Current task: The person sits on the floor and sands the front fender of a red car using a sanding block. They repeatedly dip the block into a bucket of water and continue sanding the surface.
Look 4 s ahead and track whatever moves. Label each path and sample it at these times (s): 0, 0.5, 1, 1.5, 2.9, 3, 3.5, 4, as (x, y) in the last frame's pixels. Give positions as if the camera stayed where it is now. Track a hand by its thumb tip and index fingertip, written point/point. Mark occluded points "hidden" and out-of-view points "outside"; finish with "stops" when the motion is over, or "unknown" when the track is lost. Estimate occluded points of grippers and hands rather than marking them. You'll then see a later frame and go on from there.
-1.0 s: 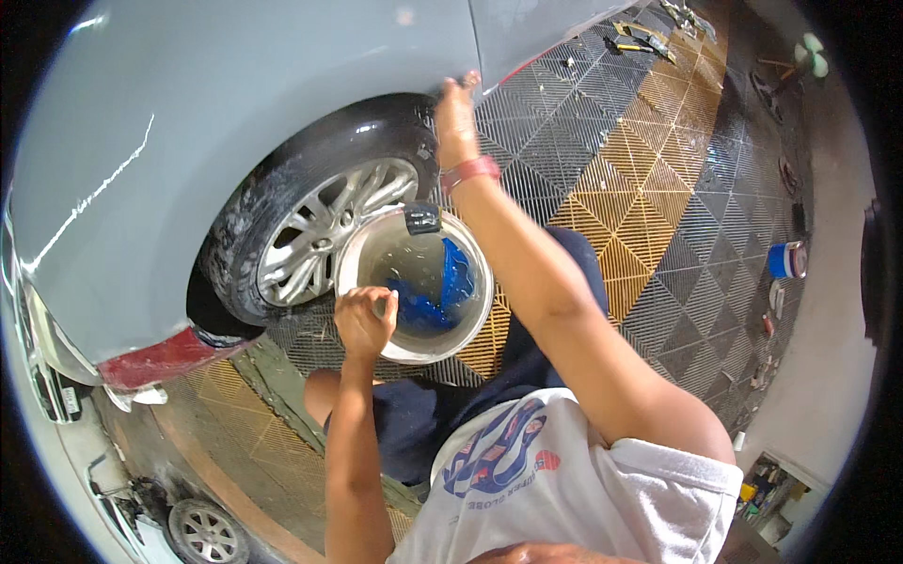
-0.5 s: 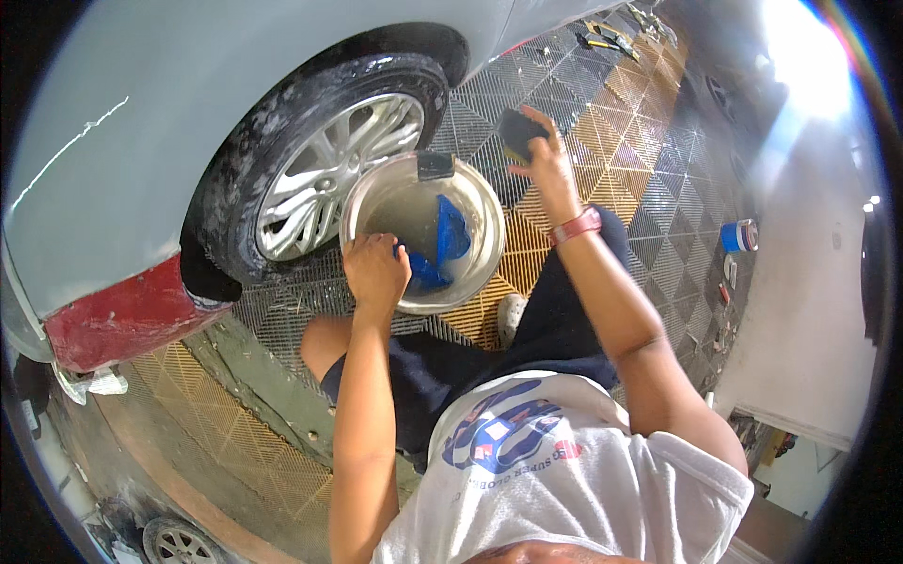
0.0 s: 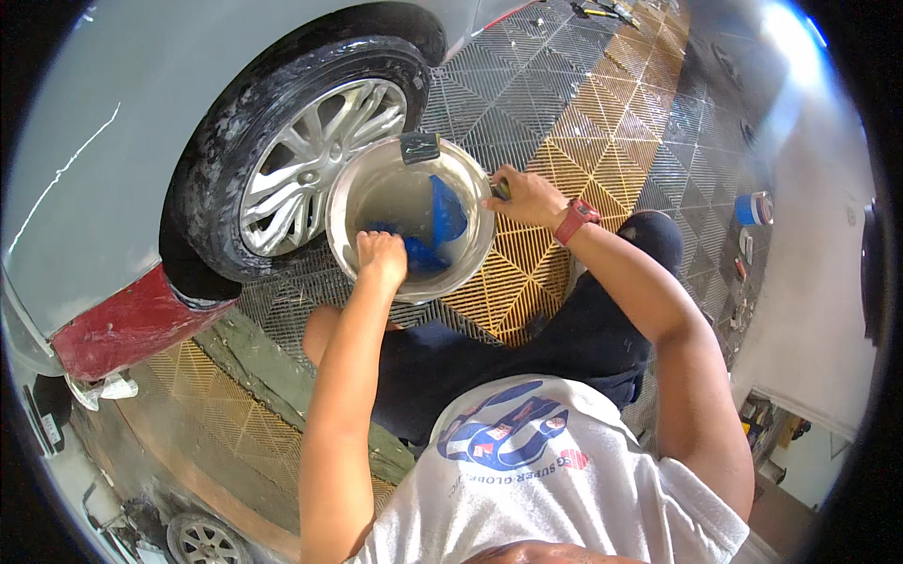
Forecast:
white plastic bucket: (411, 219) (407, 223) (491, 170) (549, 115) (559, 120) stops
black sanding block: (501, 188) (458, 193) (500, 131) (577, 79) (484, 51) (479, 61) (463, 70) (542, 62)
left hand: (396, 260)/(387, 250) (410, 273)/(408, 272) (432, 184)/(417, 180) (453, 90)/(439, 90) (456, 74)/(427, 68) (463, 69)/(427, 64) (454, 79)/(427, 65) (464, 88)/(429, 73)
right hand: (479, 201)/(498, 179) (462, 211)/(467, 180) (503, 145)/(500, 121) (572, 84)/(569, 75) (491, 44)/(483, 40) (480, 45)/(475, 41) (471, 57)/(465, 48) (536, 53)/(526, 45)

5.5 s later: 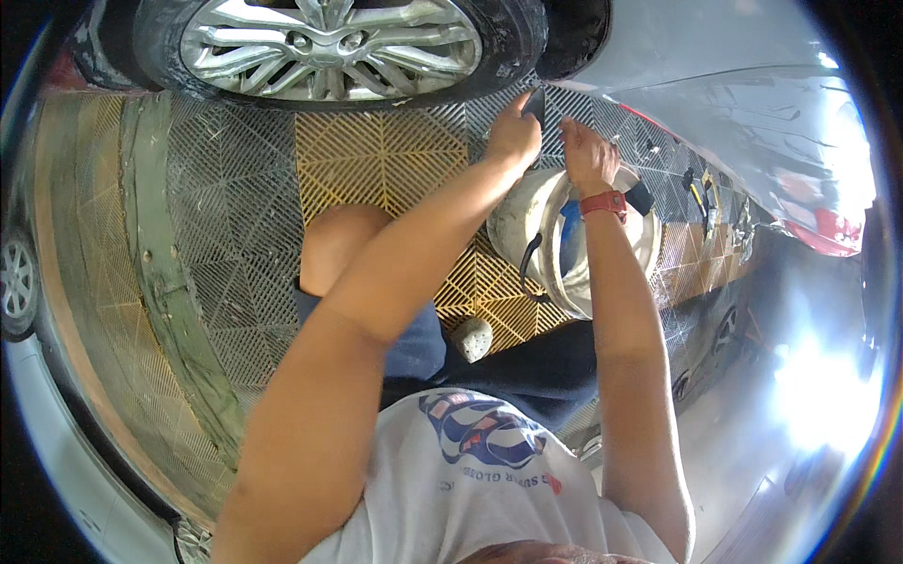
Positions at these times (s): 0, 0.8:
left hand: (524, 110)/(525, 90) (552, 99)/(547, 77)
right hand: (566, 120)/(569, 125) (554, 138)/(554, 134)

